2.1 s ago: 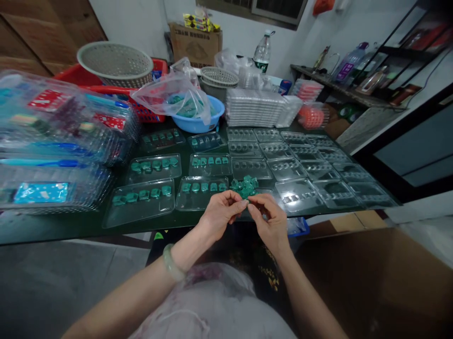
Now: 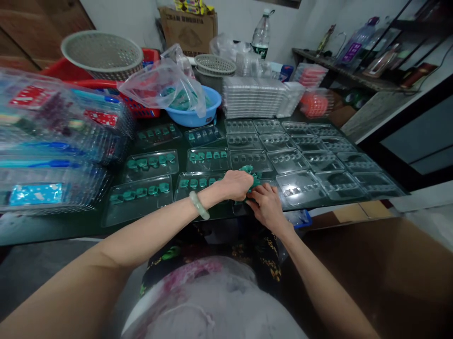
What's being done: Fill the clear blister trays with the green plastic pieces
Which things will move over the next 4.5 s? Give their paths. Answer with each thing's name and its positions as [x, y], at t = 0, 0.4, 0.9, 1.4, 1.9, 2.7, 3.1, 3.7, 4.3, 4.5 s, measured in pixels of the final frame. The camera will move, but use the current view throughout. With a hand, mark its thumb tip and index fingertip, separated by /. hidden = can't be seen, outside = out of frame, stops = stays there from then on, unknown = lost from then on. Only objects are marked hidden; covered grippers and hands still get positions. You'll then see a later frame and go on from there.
green plastic piece: hidden [244, 174] [254, 192] [260, 200] [272, 202] [265, 196] stops
left hand: [244, 195]/[245, 195] [241, 181]/[245, 178] [255, 196]/[262, 197] [260, 205]/[267, 200] [275, 203]/[273, 205] [239, 194]/[240, 192] [237, 193]/[239, 191] [247, 217]/[252, 214] stops
right hand: [249, 200]/[247, 198] [249, 200]/[248, 195] [260, 199]/[256, 189] [264, 206]/[260, 199] [277, 209]/[278, 205] [269, 196]/[264, 195] [269, 199]/[263, 199] [268, 200]/[261, 205] [266, 198]/[261, 195] [268, 197]/[261, 197]

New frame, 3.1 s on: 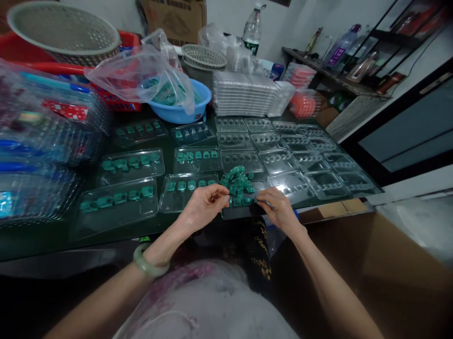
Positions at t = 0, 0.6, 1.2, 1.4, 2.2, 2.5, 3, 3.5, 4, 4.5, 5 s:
left hand: [229, 198]/[231, 196] [239, 222]/[244, 219] [239, 221]/[244, 220] [238, 221]/[245, 220] [239, 221]/[245, 220] [239, 221]/[246, 220] [250, 211]/[260, 200] [259, 199]/[260, 198] [257, 197]/[260, 198] [257, 194]/[259, 197] [255, 191]/[258, 194]
right hand: [261, 201]/[255, 202] [260, 203]/[253, 208] [257, 201]/[253, 198] [260, 200]/[253, 200] [256, 198]/[253, 205] [257, 201]/[251, 195] [268, 208]/[261, 199] [263, 207]/[259, 198] stops

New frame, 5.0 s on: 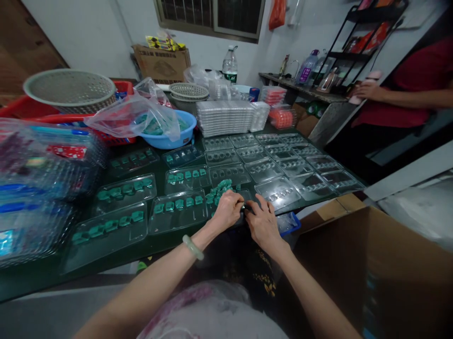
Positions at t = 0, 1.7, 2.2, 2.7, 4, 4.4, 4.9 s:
green plastic piece: [243, 208] [172, 120] hidden hidden hidden hidden hidden
green plastic piece: hidden hidden hidden hidden [248, 192] [249, 202] [239, 208]
left hand: [242, 201]/[245, 205] [170, 122]/[172, 124] outside [173, 138]/[171, 136] [251, 190]/[248, 196] [236, 189]/[236, 191] [208, 183]/[209, 183]

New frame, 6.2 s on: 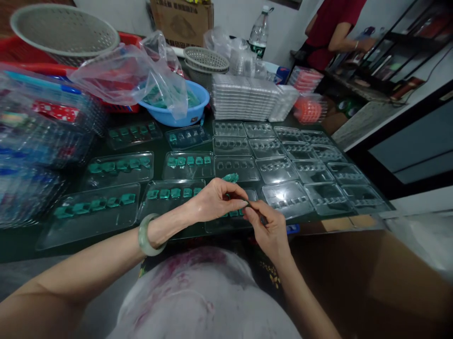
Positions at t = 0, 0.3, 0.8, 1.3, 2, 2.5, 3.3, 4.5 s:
green plastic piece: [247, 203] [248, 202] [255, 207] [256, 209] [269, 206] [252, 211] hidden hidden
green plastic piece: hidden hidden hidden hidden hidden [209, 191] [228, 204] [224, 209]
left hand: [246, 204]/[250, 203] [242, 203]/[254, 201] [246, 208]/[259, 203] [258, 212]/[262, 206] [244, 185]/[245, 182] [207, 194]/[211, 188] [230, 196]/[227, 206] [218, 211]/[214, 206]
right hand: [249, 212]/[243, 208] [252, 210]/[247, 205] [259, 212]/[256, 213] [263, 220]/[261, 211] [271, 210]/[268, 205] [253, 210]/[251, 209] [232, 214]/[229, 203] [219, 210]/[219, 209]

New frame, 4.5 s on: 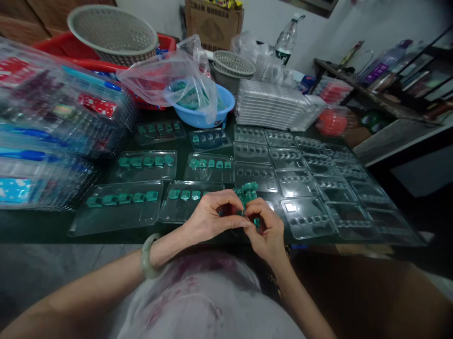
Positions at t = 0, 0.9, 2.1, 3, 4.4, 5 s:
green plastic piece: [253, 221] [253, 199] [241, 172] stops
left hand: [247, 223]/[241, 216] [240, 198]/[234, 204] [213, 169]/[214, 166] [204, 149]/[210, 149] [258, 182]/[253, 192] [256, 174]/[256, 179]
right hand: [245, 221]/[246, 220] [261, 204]/[254, 202] [242, 170]/[242, 168] [251, 160]/[246, 159] [258, 188]/[255, 183] [262, 180]/[260, 178]

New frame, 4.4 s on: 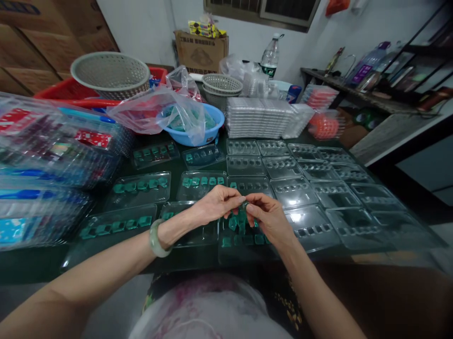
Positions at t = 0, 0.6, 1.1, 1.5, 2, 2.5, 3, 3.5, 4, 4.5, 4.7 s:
green plastic piece: [245, 202] [249, 194] [242, 185] stops
green plastic piece: hidden hidden hidden hidden [227, 197] [236, 188] [236, 197] [239, 201] [241, 201] [245, 194] [246, 189]
left hand: [247, 200]/[244, 210] [246, 190]/[247, 195] [214, 193]/[217, 195] [212, 196]/[214, 197] [224, 197]/[228, 199] [235, 182]/[235, 192] [236, 193]/[236, 197] [238, 201]/[237, 206] [241, 199]/[239, 202] [242, 193]/[240, 191] [243, 189]/[242, 187]
right hand: [249, 206]/[246, 199] [254, 196]/[252, 193] [243, 185]/[239, 182] [241, 183]/[243, 185] [243, 189]/[238, 186] [244, 190]/[236, 184] [239, 205]/[237, 192] [245, 210]/[244, 201] [244, 208]/[243, 198] [247, 199]/[247, 193] [249, 197]/[249, 190]

